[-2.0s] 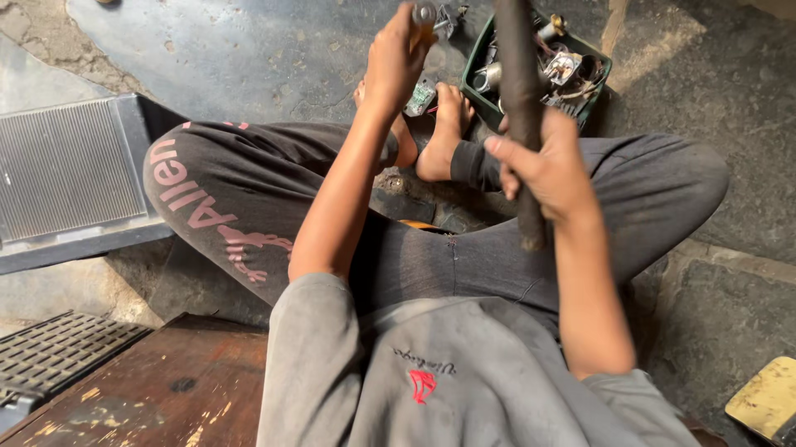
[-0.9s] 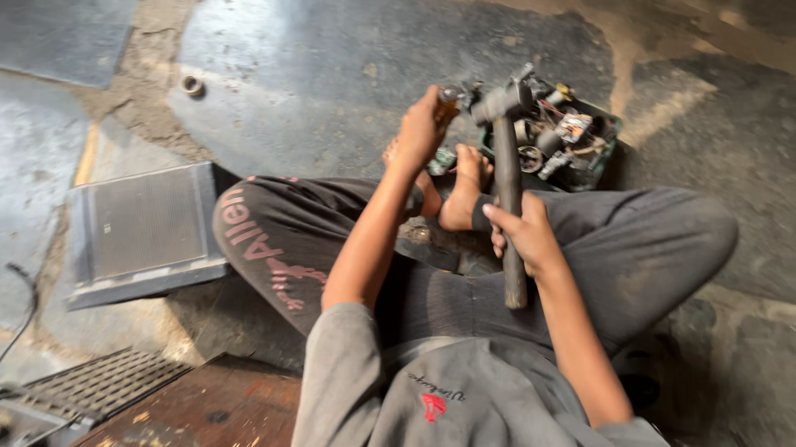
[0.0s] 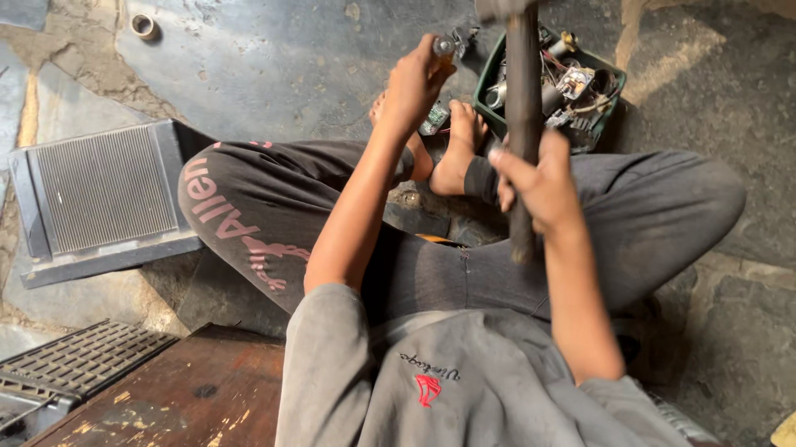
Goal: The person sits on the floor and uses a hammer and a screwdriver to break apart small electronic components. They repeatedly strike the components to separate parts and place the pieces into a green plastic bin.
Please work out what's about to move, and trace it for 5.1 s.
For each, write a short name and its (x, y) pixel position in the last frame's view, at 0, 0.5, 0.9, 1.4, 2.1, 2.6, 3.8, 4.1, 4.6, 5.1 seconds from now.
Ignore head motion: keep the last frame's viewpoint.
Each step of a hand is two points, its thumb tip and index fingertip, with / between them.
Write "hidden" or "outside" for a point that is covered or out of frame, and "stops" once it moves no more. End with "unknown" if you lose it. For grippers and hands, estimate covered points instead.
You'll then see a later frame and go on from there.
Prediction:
hammer with dark wooden handle: (524, 99) (521, 114) (534, 123) (505, 146) (601, 64) (617, 54) (640, 4) (508, 58) (544, 89) (526, 81)
screwdriver with amber handle: (439, 57) (440, 74) (419, 75) (436, 60) (434, 28) (469, 28) (452, 33) (456, 53) (452, 41) (462, 45)
left hand: (452, 66)/(434, 46) (452, 83)/(436, 62) (432, 82)/(421, 62) (450, 66)/(435, 46) (446, 38)/(428, 20) (480, 42)/(464, 19) (463, 49)/(450, 30) (444, 45)/(442, 22) (460, 55)/(447, 37) (463, 54)/(455, 32)
right hand: (493, 154)/(507, 143) (492, 170)/(507, 162) (504, 158)/(522, 137) (481, 174)/(493, 170) (558, 113)/(575, 108) (573, 126)/(593, 108) (568, 51)/(602, 35) (499, 124)/(510, 100) (514, 141)/(533, 136) (510, 140)/(515, 110)

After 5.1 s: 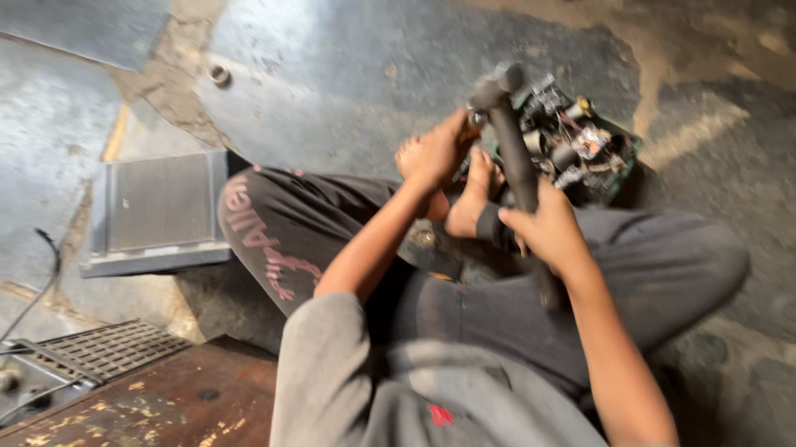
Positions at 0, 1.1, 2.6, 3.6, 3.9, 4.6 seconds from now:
hammer with dark wooden handle: (517, 164) (505, 170) (537, 247) (556, 231) (544, 220) (552, 213)
screwdriver with amber handle: (470, 128) (463, 137) (453, 147) (456, 135) (468, 151) (456, 119)
left hand: (470, 135)/(465, 118) (473, 142)/(464, 131) (465, 150)/(454, 137) (467, 147)/(458, 129) (474, 160)/(471, 140) (468, 131)/(453, 112)
right hand: (502, 213)/(508, 187) (505, 215)/(519, 189) (511, 271)/(525, 268) (523, 272)/(539, 270) (523, 267)/(539, 263) (522, 256)/(534, 250)

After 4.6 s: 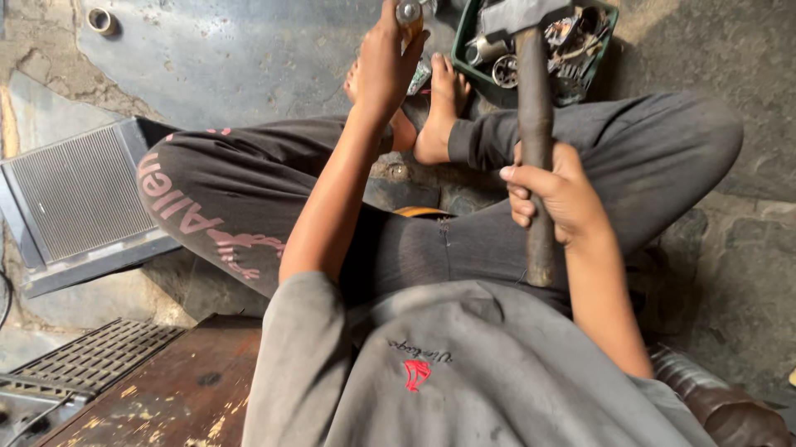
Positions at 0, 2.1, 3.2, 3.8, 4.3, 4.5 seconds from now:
hammer with dark wooden handle: (536, 118) (519, 117) (537, 112) (518, 106) (650, 125) (596, 113)
screwdriver with amber handle: (408, 22) (432, 30) (415, 34) (433, 9) outside outside
left hand: (424, 35)/(403, 12) (432, 40)/(416, 31) (434, 28)/(420, 26) (464, 1)/(443, 1) outside outside
right hand: (508, 174)/(520, 164) (493, 168)/(507, 152) (504, 162)/(523, 160) (490, 155)/(507, 153) (551, 187)/(572, 202) (530, 179)/(553, 178)

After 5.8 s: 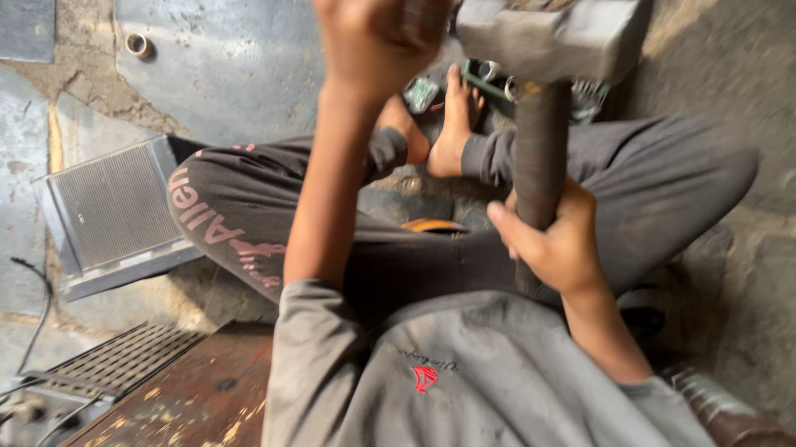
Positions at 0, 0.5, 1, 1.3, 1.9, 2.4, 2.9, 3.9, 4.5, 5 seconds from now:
hammer with dark wooden handle: (542, 130) (585, 176) (698, 211) (604, 100) (528, 144) (515, 153) (516, 155) (516, 157) (457, 92) (456, 121)
screwdriver with amber handle: (417, 22) (361, 3) outside (385, 6) (420, 30) (431, 49) (413, 40) (418, 43) (416, 58) (413, 75)
left hand: outside/(415, 7) outside outside outside (459, 30)/(424, 30) (454, 66)/(435, 42) (439, 45)/(415, 38) (438, 51)/(420, 41) (422, 56)/(414, 49) (436, 63)/(423, 44)
right hand: (493, 206)/(512, 224) (509, 221)/(525, 238) (556, 229)/(589, 229) (548, 202)/(553, 201) (507, 174)/(517, 174) (496, 178)/(505, 178) (502, 174)/(510, 176) (500, 176)/(508, 175) (467, 126)/(474, 104) (465, 176)/(480, 145)

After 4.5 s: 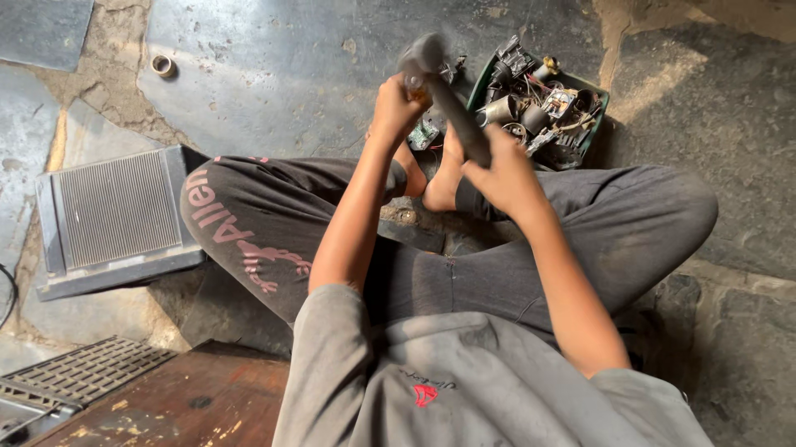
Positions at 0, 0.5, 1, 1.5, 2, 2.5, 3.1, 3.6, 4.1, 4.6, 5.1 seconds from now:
hammer with dark wooden handle: (458, 118) (453, 147) (516, 100) (521, 128) (532, 137) (514, 87) (527, 130) (523, 116) (490, 137) (493, 166) (540, 93)
screwdriver with amber handle: (418, 93) (414, 108) (421, 94) (429, 84) (429, 77) (428, 88) (419, 76) (436, 92) stops
left hand: (423, 92)/(417, 85) (436, 98)/(425, 81) (436, 104)/(422, 98) (440, 99)/(427, 83) (439, 84)/(426, 63) (438, 92)/(426, 71) (426, 82)/(413, 62) (444, 99)/(435, 76) (446, 96)/(435, 84) (444, 92)/(431, 72) (445, 96)/(433, 81)
right hand: (465, 149)/(473, 130) (459, 199)/(474, 172) (504, 150)/(515, 129) (500, 183)/(515, 180) (508, 187)/(522, 183) (493, 157)/(502, 136) (502, 177)/(522, 172) (503, 173)/(518, 173) (479, 181)/(486, 163) (484, 179)/(490, 186) (508, 140)/(527, 133)

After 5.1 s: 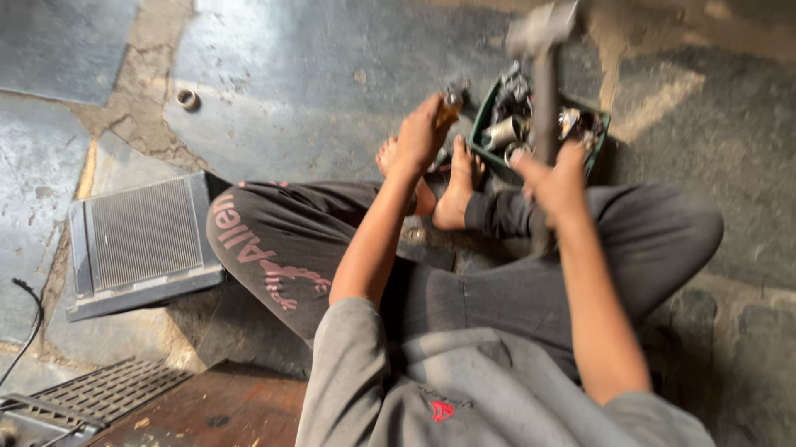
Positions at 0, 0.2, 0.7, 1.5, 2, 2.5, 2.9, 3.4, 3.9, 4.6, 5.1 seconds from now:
hammer with dark wooden handle: (546, 112) (551, 99) (551, 125) (530, 192) (517, 165) (517, 166) (519, 164) (495, 174) (520, 169) (499, 165) (468, 168)
screwdriver with amber handle: (446, 110) (445, 111) (438, 89) (438, 77) (442, 109) (440, 108) (428, 105) (414, 108) (414, 117) (427, 125) (428, 140)
left hand: (454, 117)/(442, 103) (452, 119)/(438, 107) (448, 100)/(437, 72) (447, 81)/(435, 52) (447, 115)/(437, 88) (453, 114)/(436, 98) (444, 108)/(424, 95) (424, 114)/(403, 85) (429, 120)/(412, 107) (441, 127)/(430, 109) (450, 126)/(439, 115)
right hand: (517, 156)/(535, 149) (520, 150)/(532, 141) (536, 164)/(542, 148) (514, 205)/(529, 190) (496, 211)/(512, 197) (494, 207)/(510, 200) (497, 208)/(512, 201) (481, 221)/(492, 209) (495, 211)/(509, 207) (483, 212)/(495, 204) (470, 213)/(482, 196)

